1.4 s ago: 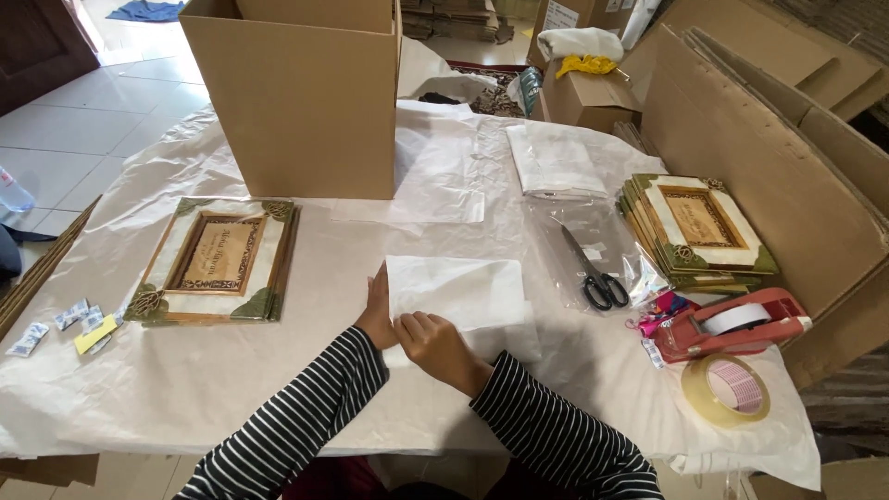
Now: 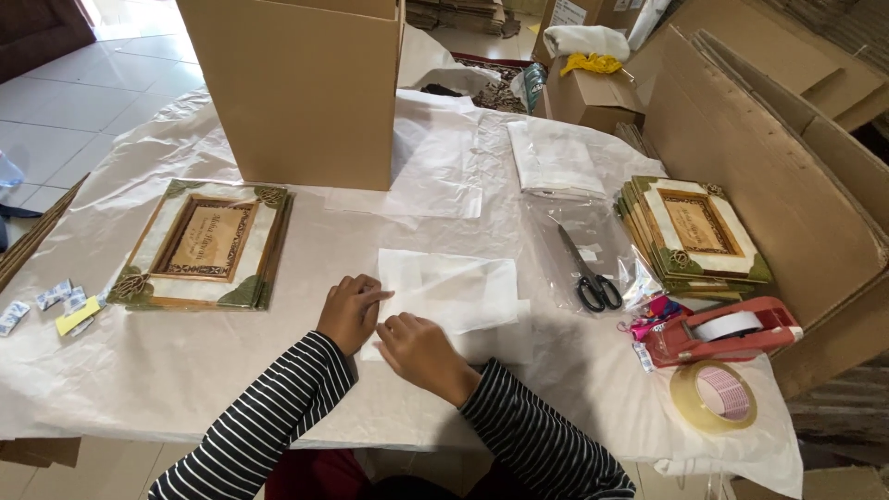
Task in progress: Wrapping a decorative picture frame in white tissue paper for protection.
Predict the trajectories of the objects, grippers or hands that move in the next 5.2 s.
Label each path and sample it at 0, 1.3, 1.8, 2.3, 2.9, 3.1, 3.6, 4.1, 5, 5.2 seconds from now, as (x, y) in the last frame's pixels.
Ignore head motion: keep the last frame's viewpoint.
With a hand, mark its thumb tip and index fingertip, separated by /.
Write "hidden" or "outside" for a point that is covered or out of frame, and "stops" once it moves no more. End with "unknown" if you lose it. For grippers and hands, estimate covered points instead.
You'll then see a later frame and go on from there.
left hand: (375, 303)/(387, 300) (374, 302)/(387, 298) (372, 302)/(385, 282) (377, 301)/(379, 265) (377, 301)/(379, 263) (378, 301)/(378, 263) (375, 300)/(384, 269) (376, 297)/(381, 281) (391, 335)/(380, 295) (392, 334)/(380, 299)
right hand: (380, 342)/(380, 332) (507, 339)/(507, 329) (510, 339)/(506, 333) (526, 276)/(526, 276) (525, 287)/(520, 281) (523, 288)/(518, 284) (510, 339)/(509, 336) (504, 341)/(505, 346) stops

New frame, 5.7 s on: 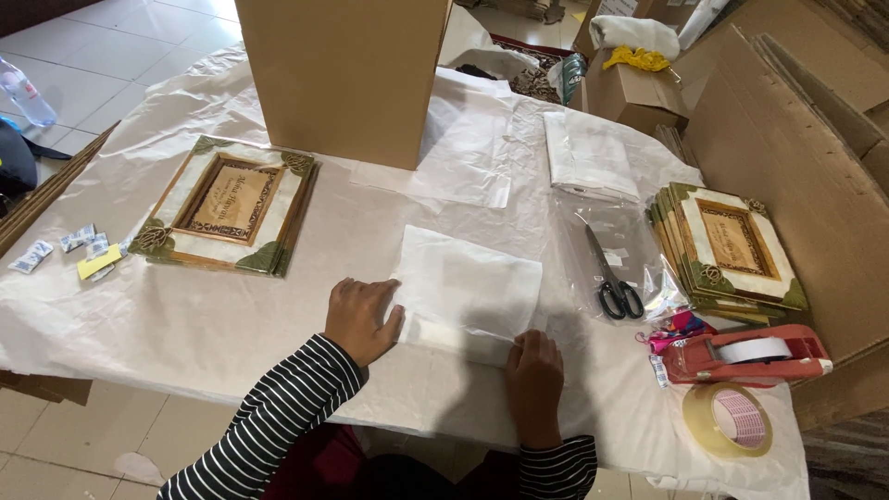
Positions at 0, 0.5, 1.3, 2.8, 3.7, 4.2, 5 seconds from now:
left hand: (400, 308)/(398, 285) (394, 311)/(400, 288) (395, 308)/(392, 295) (395, 315)/(396, 301) (388, 319)/(397, 301) (398, 322)/(393, 314) (388, 331)/(387, 324)

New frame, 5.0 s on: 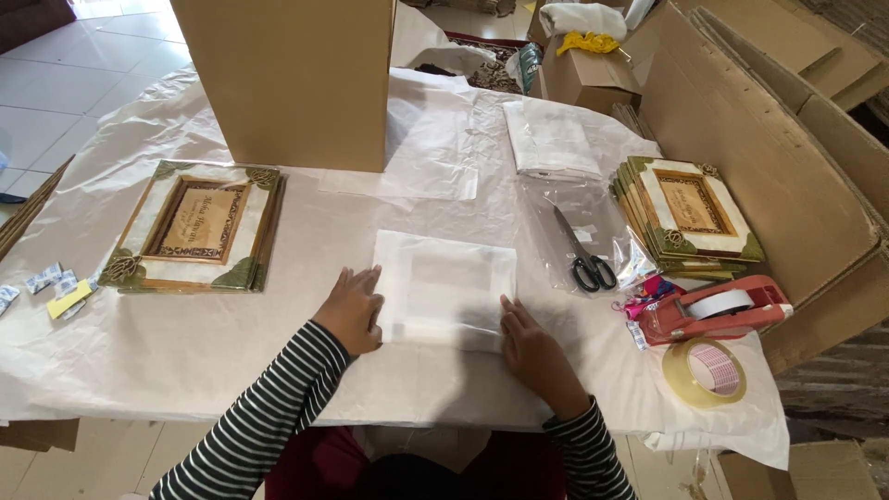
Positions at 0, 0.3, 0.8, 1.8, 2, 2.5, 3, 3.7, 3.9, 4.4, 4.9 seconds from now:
left hand: (371, 329)/(370, 323) (374, 324)/(382, 293) (373, 319)/(374, 301) (376, 313)/(381, 301) (372, 313)/(374, 304) (374, 322)/(373, 311) (380, 348)/(378, 341) (383, 354)/(385, 346) (379, 354)/(381, 349) (417, 372)/(424, 337) (421, 371)/(424, 342)
right hand: (504, 337)/(500, 331) (506, 337)/(504, 323) (511, 346)/(506, 329) (508, 346)/(505, 332) (510, 351)/(505, 332) (509, 345)/(506, 334) (515, 346)/(511, 335) stops

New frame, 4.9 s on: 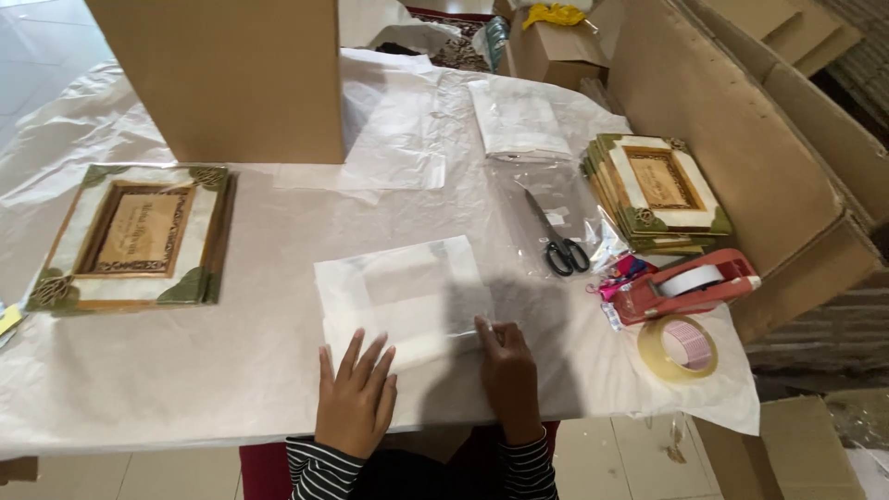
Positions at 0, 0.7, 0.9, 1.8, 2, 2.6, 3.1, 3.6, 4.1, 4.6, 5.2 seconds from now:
right hand: (497, 347)/(481, 316) (654, 294)/(651, 300) (652, 293)/(653, 288) (671, 284)/(656, 292) (666, 285)/(654, 285) (637, 288)/(658, 288) (643, 284)/(644, 288) (646, 283)/(633, 292) (640, 288)/(657, 300) (643, 284)/(641, 295) (642, 286)/(618, 303)

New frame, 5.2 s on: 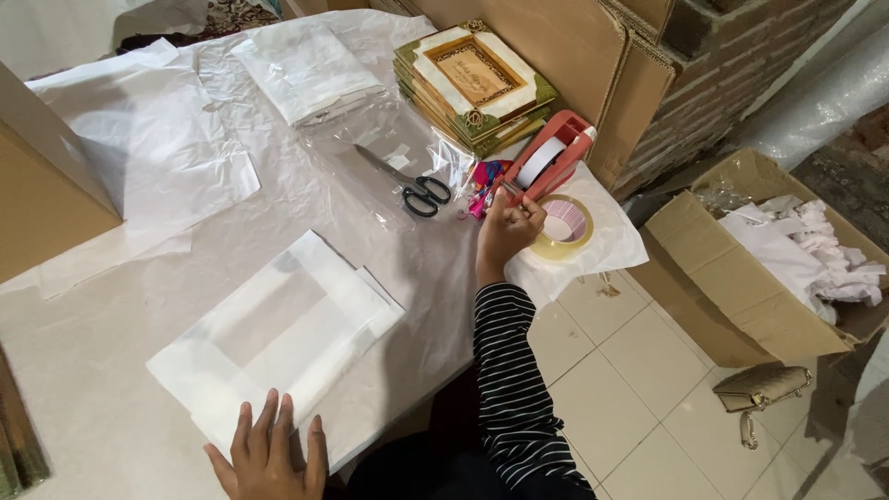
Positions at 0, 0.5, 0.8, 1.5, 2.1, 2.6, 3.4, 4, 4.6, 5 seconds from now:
small piece of clear tape: hidden hidden hidden hidden (494, 219) (367, 285) (333, 354) (332, 357) stops
left hand: (316, 420)/(289, 401) (317, 422)/(291, 402) (318, 424)/(292, 402) (318, 424)/(290, 404) (318, 423)/(290, 403) (316, 430)/(298, 402) (324, 417)/(303, 388) stops
right hand: (503, 191)/(493, 216) (505, 191)/(493, 215) (504, 191)/(492, 210) (503, 191)/(493, 210) (487, 200)/(478, 216) (367, 286)/(373, 289) (327, 371)/(348, 358) (328, 370)/(342, 368) (335, 360)/(339, 333) (337, 368)/(348, 329)

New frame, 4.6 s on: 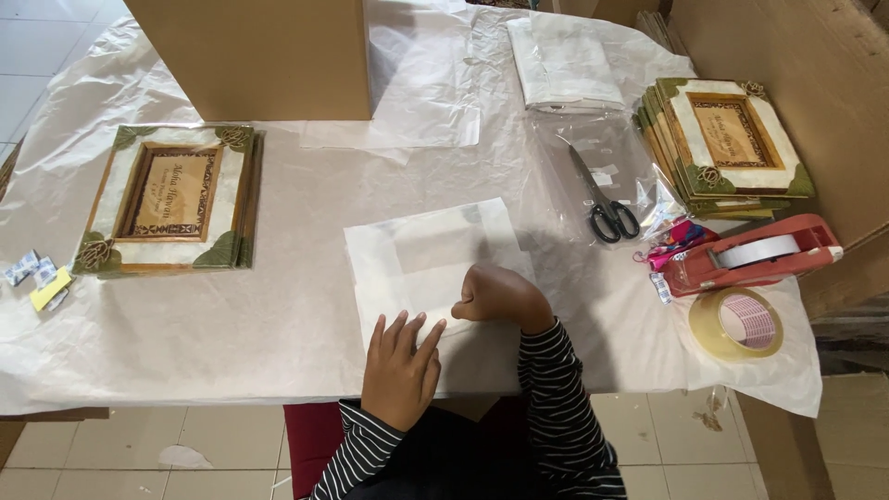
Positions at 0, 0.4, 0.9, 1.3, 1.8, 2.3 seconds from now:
right hand: (465, 311)/(486, 292) (460, 319)/(492, 294) (468, 293)/(487, 299) (470, 309)/(489, 284) (501, 286)/(530, 263) (503, 276)/(533, 284)

